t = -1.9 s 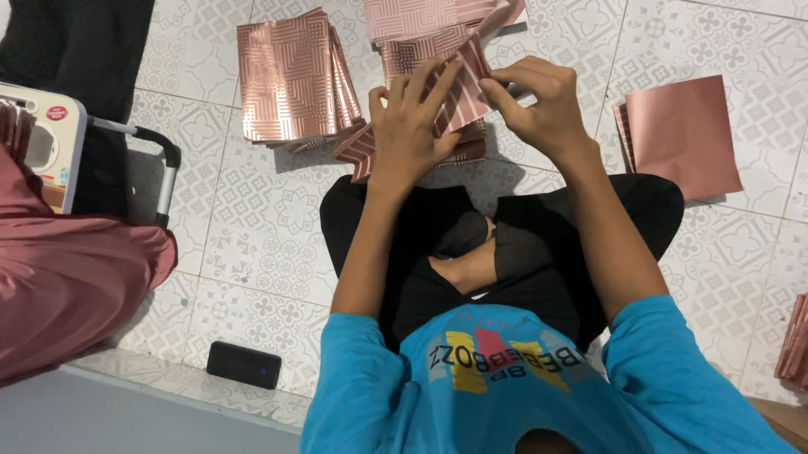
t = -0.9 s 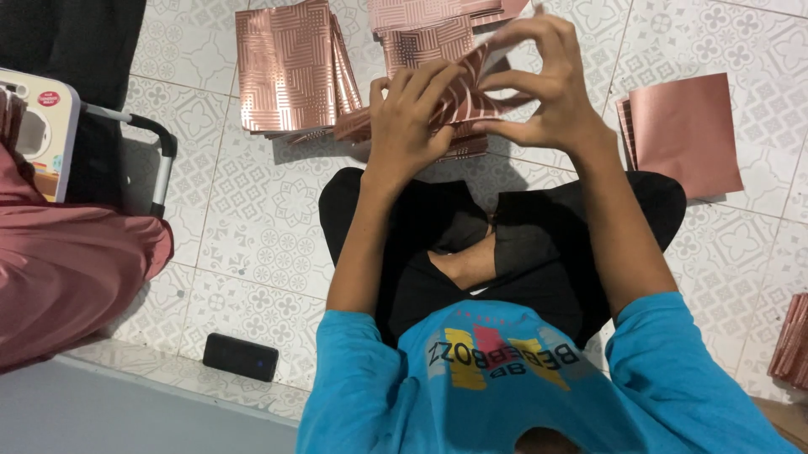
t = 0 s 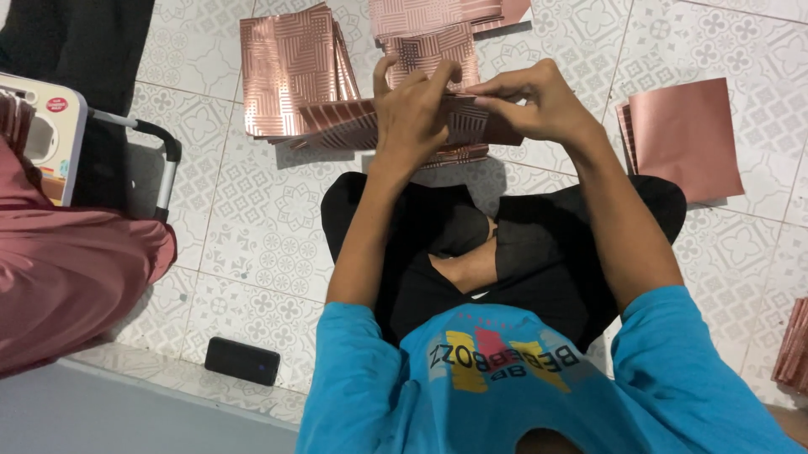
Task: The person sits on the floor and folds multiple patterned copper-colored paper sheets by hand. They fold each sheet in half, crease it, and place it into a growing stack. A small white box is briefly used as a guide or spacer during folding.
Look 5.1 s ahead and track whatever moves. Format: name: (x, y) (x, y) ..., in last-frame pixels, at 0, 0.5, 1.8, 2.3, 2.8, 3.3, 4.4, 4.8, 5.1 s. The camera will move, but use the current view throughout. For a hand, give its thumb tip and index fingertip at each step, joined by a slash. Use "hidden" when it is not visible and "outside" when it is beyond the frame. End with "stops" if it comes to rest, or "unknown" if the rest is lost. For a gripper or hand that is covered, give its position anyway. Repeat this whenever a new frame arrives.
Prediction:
patterned copper paper bag with barcode: (423, 121) (423, 135) (404, 120) (414, 113) (419, 116) (411, 114) stops
left hand: (447, 103)/(457, 75) (468, 94)/(471, 88) (451, 165)/(453, 104) (477, 133)/(460, 72) (468, 130)/(452, 71) (460, 131)/(452, 66) (456, 133)/(452, 70) (460, 138)/(449, 70) (461, 138)/(450, 70)
right hand: (475, 103)/(466, 92) (463, 110)/(460, 84) (469, 122)/(453, 121) (473, 82)/(481, 52) (474, 109)/(468, 44) (470, 98)/(469, 91) (467, 105)/(469, 101) stops

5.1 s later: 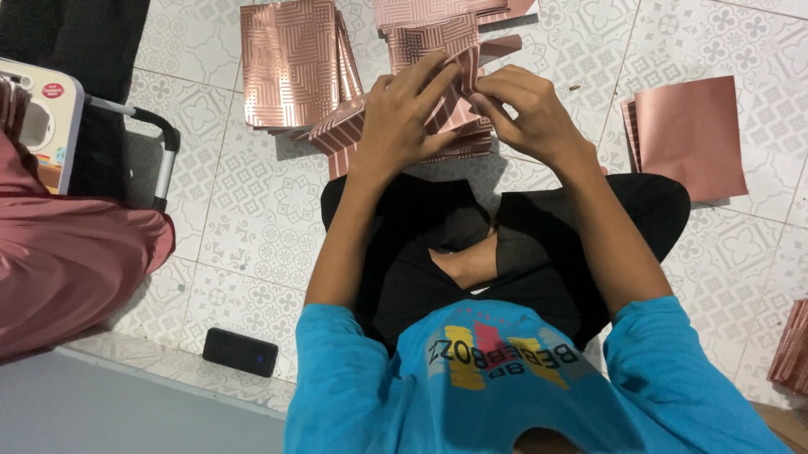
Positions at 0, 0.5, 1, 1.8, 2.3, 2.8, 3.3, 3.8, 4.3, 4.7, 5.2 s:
patterned copper paper bag with barcode: (410, 111) (444, 115) (445, 121) (428, 125) (422, 126) (439, 130) (445, 49) (439, 59) (434, 81) (419, 49) (443, 76)
left hand: (464, 134)/(455, 64) (454, 110)/(460, 74) (454, 113)/(473, 76) (469, 112)/(461, 102) (464, 107)/(456, 111) (454, 99)/(458, 100) (424, 86)/(413, 73) (400, 74)/(400, 67) (414, 117)/(411, 107) (447, 89)/(435, 63) (409, 81)/(379, 64)
right hand: (470, 99)/(470, 92) (476, 103)/(475, 68) (466, 120)/(466, 88) (483, 116)/(486, 83) (487, 107)/(478, 94) (475, 116)/(475, 108) (509, 53)/(514, 71) (480, 60)/(493, 38) (471, 99)/(472, 79) (442, 92)/(450, 45) (480, 72)/(480, 56)

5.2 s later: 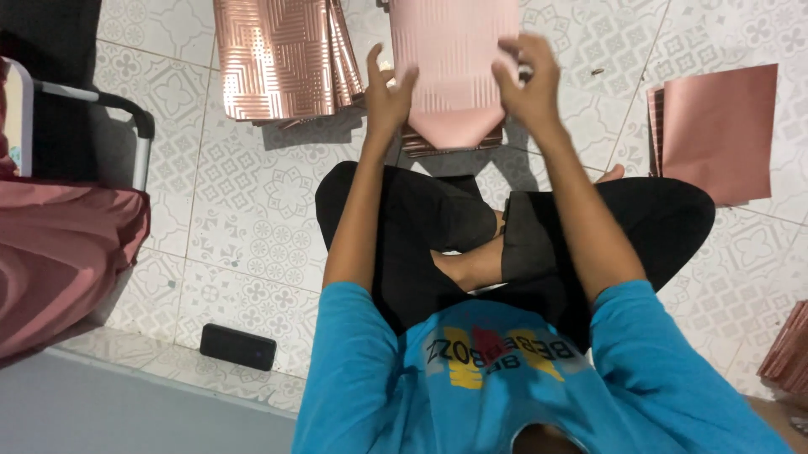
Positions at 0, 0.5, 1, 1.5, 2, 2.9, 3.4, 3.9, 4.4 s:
patterned copper paper bag with barcode: (454, 63) (446, 74) (445, 78) (445, 70) (445, 80) (440, 82) (436, 81) (451, 86) (451, 90)
left hand: (414, 67)/(379, 43) (432, 106)/(435, 84) (435, 93)/(423, 54) (431, 69)/(416, 28) (424, 56)/(417, 31) (440, 91)/(412, 51) (440, 89)/(409, 50) (449, 100)/(432, 75) (436, 102)/(438, 89)
right hand: (498, 62)/(499, 42) (464, 108)/(450, 74) (449, 82)/(462, 49) (448, 55)/(461, 19) (449, 44)/(462, 18) (436, 86)/(451, 48) (435, 83)/(442, 45) (445, 90)/(451, 68) (459, 94)/(461, 89)

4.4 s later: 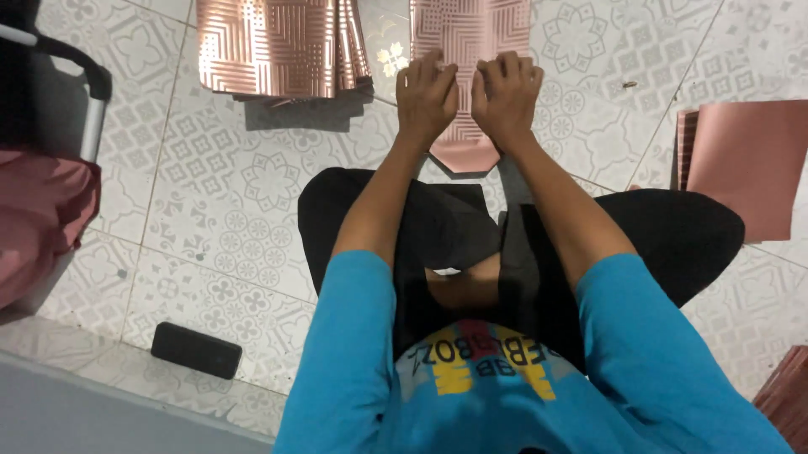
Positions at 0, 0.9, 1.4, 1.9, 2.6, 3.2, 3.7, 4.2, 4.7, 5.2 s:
patterned copper paper bag with barcode: (468, 69) (452, 53) (455, 53) (457, 41) (450, 39) (448, 35) (456, 36) (454, 29) (457, 46) (461, 32)
left hand: (448, 82)/(452, 66) (416, 139)/(428, 91) (415, 128)/(430, 90) (423, 67)/(410, 37) (431, 76)/(435, 24) (443, 79)/(430, 35) (431, 64)/(423, 26) (439, 106)/(435, 44) (440, 113)/(435, 76) (444, 88)/(429, 61)
right hand: (477, 74)/(481, 69) (496, 131)/(481, 92) (498, 99)/(484, 85) (499, 64)/(504, 41) (473, 85)/(470, 39) (490, 59)/(470, 26) (492, 51)/(490, 42) (482, 61)/(478, 58) (475, 96)/(482, 87) (443, 55)/(446, 62)

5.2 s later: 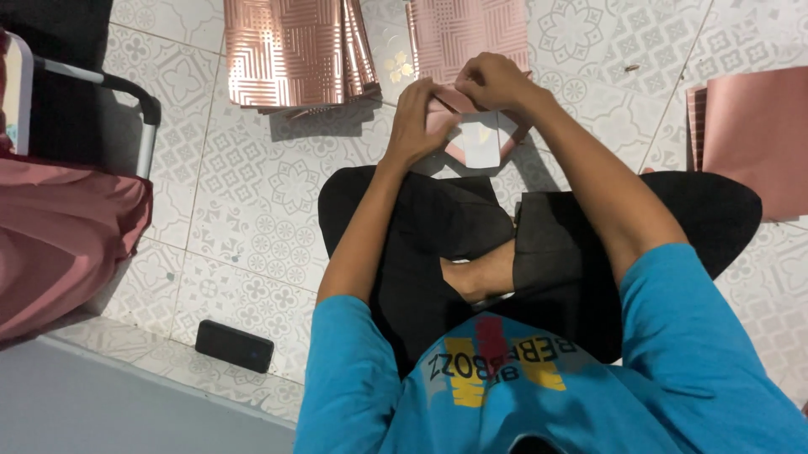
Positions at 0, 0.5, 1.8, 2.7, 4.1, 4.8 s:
left hand: (458, 117)/(443, 92) (429, 86)/(432, 100) (433, 91)/(437, 89) (442, 108)/(442, 100) (471, 163)/(460, 101) (454, 119)/(450, 96)
right hand: (457, 85)/(461, 90) (454, 84)/(457, 94) (499, 73)/(514, 91) (453, 104)/(454, 98) (485, 152)/(502, 94) (501, 114)/(506, 104)

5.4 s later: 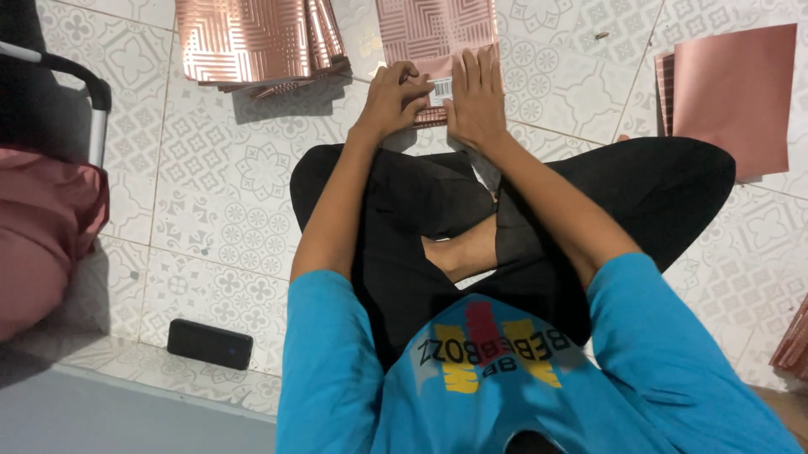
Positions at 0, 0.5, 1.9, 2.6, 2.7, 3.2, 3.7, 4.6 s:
patterned copper paper bag with barcode: (438, 44) (441, 47) (437, 31) (436, 10) outside (446, 23) (443, 34) (572, 5)
patterned copper paper bag: hidden hidden hidden (463, 63) (463, 63) hidden hidden (440, 43)
left hand: (426, 99)/(432, 86) (417, 103)/(432, 92) (447, 97)/(450, 70) (397, 90)/(424, 55) (396, 67)/(415, 17) (458, 82)/(428, 93) (427, 103)/(407, 65) (429, 96)/(394, 97)
right hand: (443, 99)/(454, 58) (423, 104)/(453, 52) (515, 62)/(499, 29) (484, 60)/(486, 51) (484, 61)/(488, 51) (512, 29)/(498, 53) (490, 51)/(486, 43) (615, 9)/outside

